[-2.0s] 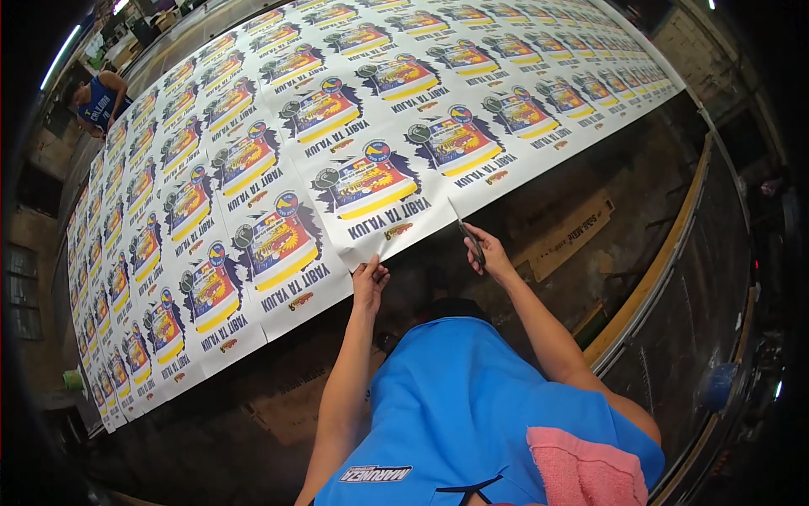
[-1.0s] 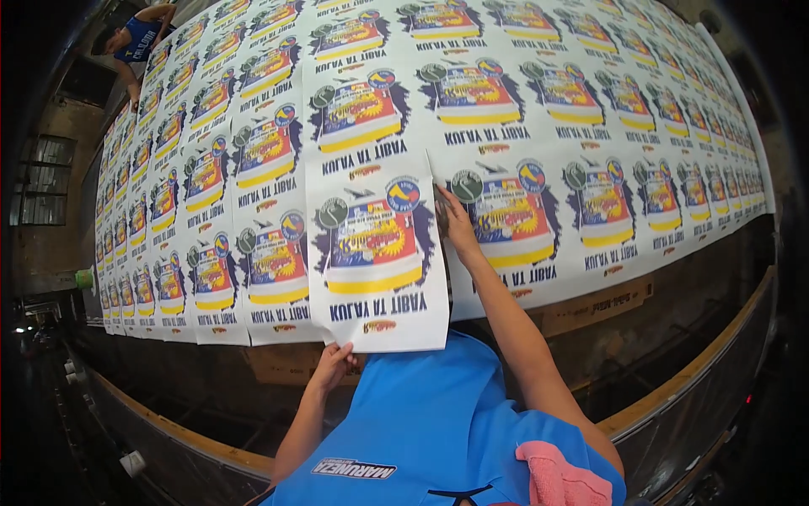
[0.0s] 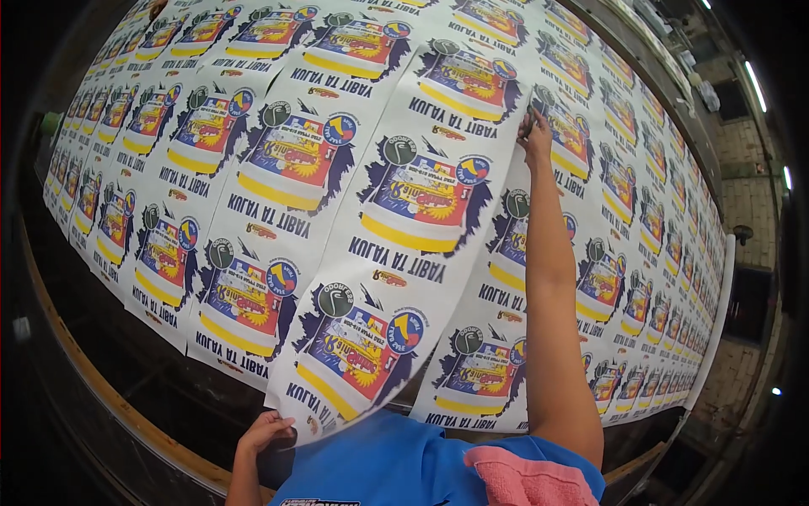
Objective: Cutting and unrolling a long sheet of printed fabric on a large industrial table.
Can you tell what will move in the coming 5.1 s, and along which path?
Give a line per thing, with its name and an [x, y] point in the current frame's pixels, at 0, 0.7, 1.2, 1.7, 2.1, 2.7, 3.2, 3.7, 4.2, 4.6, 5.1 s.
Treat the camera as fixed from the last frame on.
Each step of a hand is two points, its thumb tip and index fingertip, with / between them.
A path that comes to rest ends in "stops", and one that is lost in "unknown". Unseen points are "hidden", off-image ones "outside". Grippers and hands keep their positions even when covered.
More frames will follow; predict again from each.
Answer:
black-handled scissors: [527, 120] [549, 404] [475, 451] [490, 457] [502, 436] [547, 333] [588, 223] [603, 183] [597, 382] [532, 446] [554, 449]
long printed fabric sheet: [392, 221] [485, 297] [527, 365] [520, 356] [525, 366] [551, 340] [533, 295] [533, 290] [557, 304] [574, 339] [574, 339]
left hand: [291, 423]/[293, 427] [394, 428]/[390, 419] [433, 460]/[431, 442] [472, 436]/[493, 428] [471, 442]/[488, 435] [480, 457]/[490, 449] [453, 452]/[456, 443] [459, 437]/[465, 442] [482, 429]/[475, 423] [446, 441]/[431, 421] [537, 442]/[559, 427]
right hand: [525, 117]/[527, 111] [550, 405]/[553, 393] [469, 462]/[470, 447] [489, 462]/[492, 447] [503, 439]/[507, 422] [548, 332]/[552, 318] [594, 219]/[592, 211] [603, 190]/[605, 176] [595, 385]/[597, 376] [530, 455]/[533, 440] [553, 457]/[553, 442]

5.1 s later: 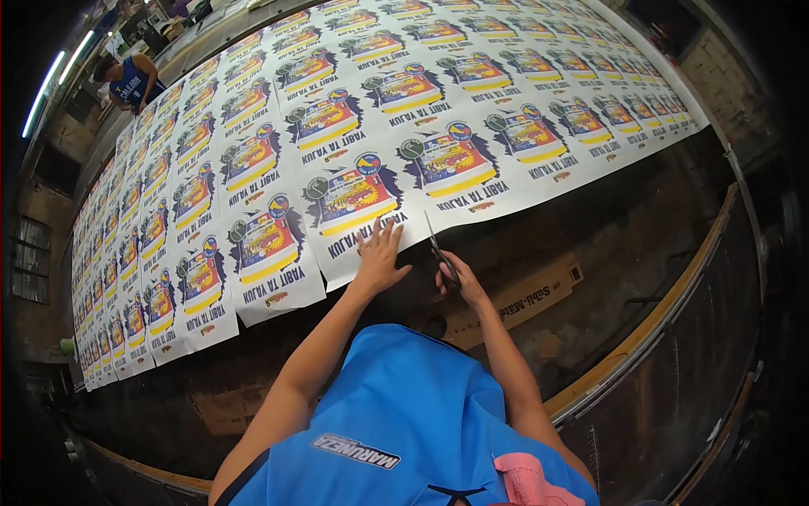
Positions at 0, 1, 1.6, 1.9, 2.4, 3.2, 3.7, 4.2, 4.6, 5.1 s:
black-handled scissors: [440, 257] [415, 193] [379, 110] [354, 78] [366, 81] [538, 241] [535, 207] [515, 190] [488, 136] [444, 70]
long printed fabric sheet: [341, 158] [347, 152] [322, 123] [308, 135] [311, 116] [432, 111] [441, 120] [443, 118] [438, 89] [412, 75]
left hand: [405, 266]/[397, 227] [390, 242]/[407, 228] [380, 229]/[399, 226] [380, 236]/[397, 228] [383, 215]/[392, 232] [502, 219]/[500, 201] [496, 203]/[505, 180] [497, 211]/[508, 191] [499, 195]/[509, 186] [477, 184]/[484, 198]
right hand: [442, 265]/[434, 253] [410, 193]/[410, 182] [373, 107]/[374, 103] [346, 75]/[348, 76] [370, 75]/[367, 68] [539, 249]/[531, 245] [538, 211]/[528, 204] [517, 189]/[510, 179] [486, 131]/[481, 123] [434, 68]/[432, 68]

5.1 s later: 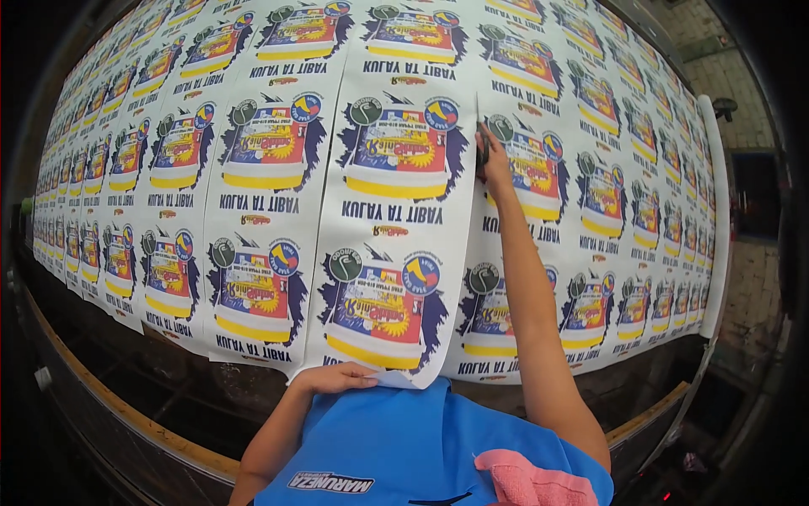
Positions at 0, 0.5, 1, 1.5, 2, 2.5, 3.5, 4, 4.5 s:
black-handled scissors: [480, 144] [473, 64] [527, 233] [560, 383] [535, 404] [527, 399] [557, 245] [561, 126] [581, 132]
long printed fabric sheet: [386, 196] [362, 181] [416, 199] [499, 241] [535, 317] [532, 299] [578, 245] [529, 209] [569, 212]
left hand: [374, 387]/[381, 386] [364, 377]/[369, 384] [388, 377]/[398, 383] [393, 389]/[383, 375] [500, 402]/[516, 387] [505, 381]/[530, 369] [514, 397]/[526, 388] [476, 394]/[481, 388] [510, 375]/[514, 377]
right hand: [467, 135]/[468, 126] [468, 56]/[468, 55] [527, 238]/[529, 223] [559, 383]/[561, 375] [537, 419]/[531, 396] [527, 404]/[534, 385] [562, 242]/[561, 226] [571, 123]/[560, 113] [582, 131]/[577, 120]

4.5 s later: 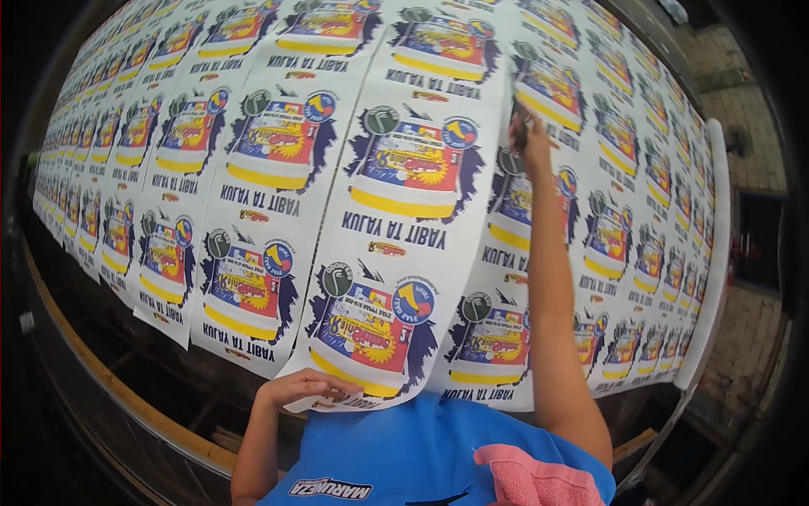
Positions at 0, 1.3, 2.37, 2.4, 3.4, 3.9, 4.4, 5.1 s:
black-handled scissors: [518, 123] [511, 423] [539, 353] [541, 348] [594, 138] [602, 275] [594, 402] [577, 409]
long printed fabric sheet: [386, 209] [536, 359] [558, 333] [562, 330] [534, 237] [560, 250] [609, 306] [610, 341]
left hand: [326, 390]/[352, 395] [467, 426]/[493, 408] [498, 415]/[524, 404] [500, 416]/[525, 406] [508, 390]/[495, 394] [524, 393]/[508, 395] [502, 397]/[511, 383] [528, 408]/[542, 393]
right hand: [518, 122]/[515, 108] [506, 434]/[509, 417] [542, 352]/[546, 335] [545, 346]/[549, 330] [589, 131]/[584, 121] [603, 278]/[606, 267] [595, 404]/[596, 400] [577, 419]/[575, 399]

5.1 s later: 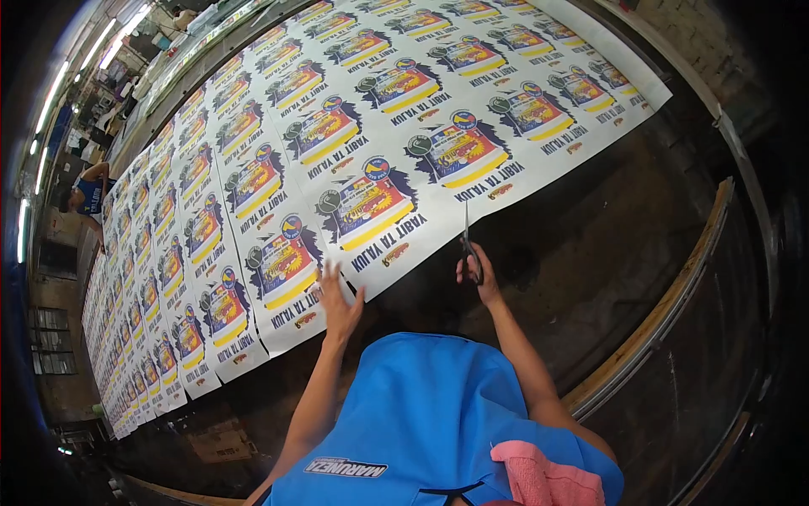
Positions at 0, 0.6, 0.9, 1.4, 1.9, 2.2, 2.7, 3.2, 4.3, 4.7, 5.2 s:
black-handled scissors: [469, 249] [478, 238] [475, 231] [431, 180] [378, 118] [353, 89] [347, 73] [556, 135] [560, 187] [559, 194] [510, 148]
long printed fabric sheet: [322, 171] [342, 173] [346, 167] [339, 145] [319, 126] [313, 137] [315, 136] [366, 95] [450, 82] stops
left hand: [365, 291]/[337, 264] [430, 245]/[439, 220] [431, 252]/[442, 225] [425, 243]/[443, 223] [427, 224]/[441, 228] [424, 220]/[437, 231] [424, 217]/[435, 230] [424, 214]/[425, 220] [528, 197]/[506, 154] [518, 190]/[522, 164] [518, 192]/[527, 162]
right hand: [472, 258]/[462, 243] [480, 243]/[471, 227] [469, 230]/[461, 216] [433, 186]/[424, 171] [376, 113]/[372, 108] [346, 87]/[347, 85] [347, 70]/[341, 67] [553, 122]/[559, 120] [566, 193]/[552, 186] [558, 194]/[549, 182] [506, 145]/[499, 136]

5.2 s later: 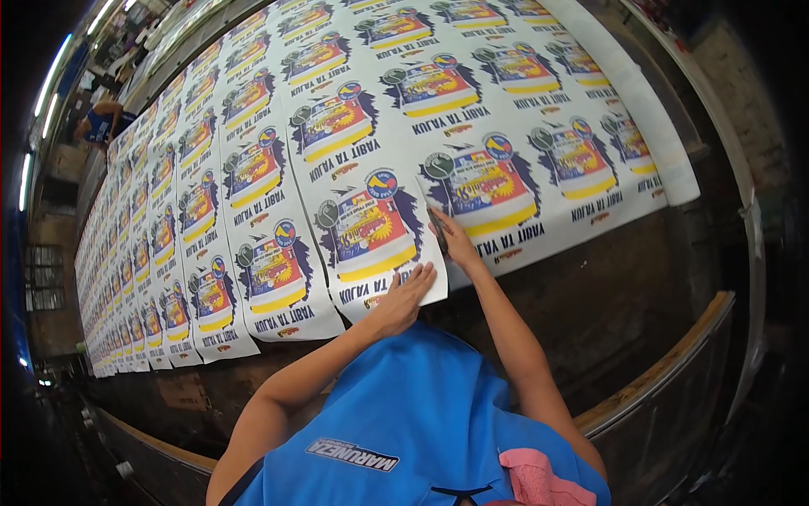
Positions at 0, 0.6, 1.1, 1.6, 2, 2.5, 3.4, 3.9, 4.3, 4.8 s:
black-handled scissors: [436, 230] [389, 122] [366, 59] [413, 87] [579, 180] [577, 274] [572, 250] [527, 168] [498, 96] [446, 39]
long printed fabric sheet: [341, 171] [315, 132] [317, 141] [331, 129] [379, 132] [421, 136] [452, 141] [454, 120] [447, 91] [427, 96]
left hand: [408, 303]/[432, 270] [418, 278]/[433, 271] [424, 277]/[439, 277] [433, 276]/[441, 279] [409, 269]/[386, 253] [426, 284]/[382, 262] [527, 257]/[542, 227] [533, 257]/[550, 227] [535, 229]/[531, 235] [502, 240]/[506, 260]
right hand: [431, 227]/[429, 210] [392, 116]/[386, 107] [358, 52]/[359, 51] [412, 89]/[410, 81] [574, 173]/[579, 166] [583, 270]/[579, 262] [571, 249]/[562, 234] [528, 167]/[520, 151] [491, 93]/[485, 85] [443, 33]/[437, 31]

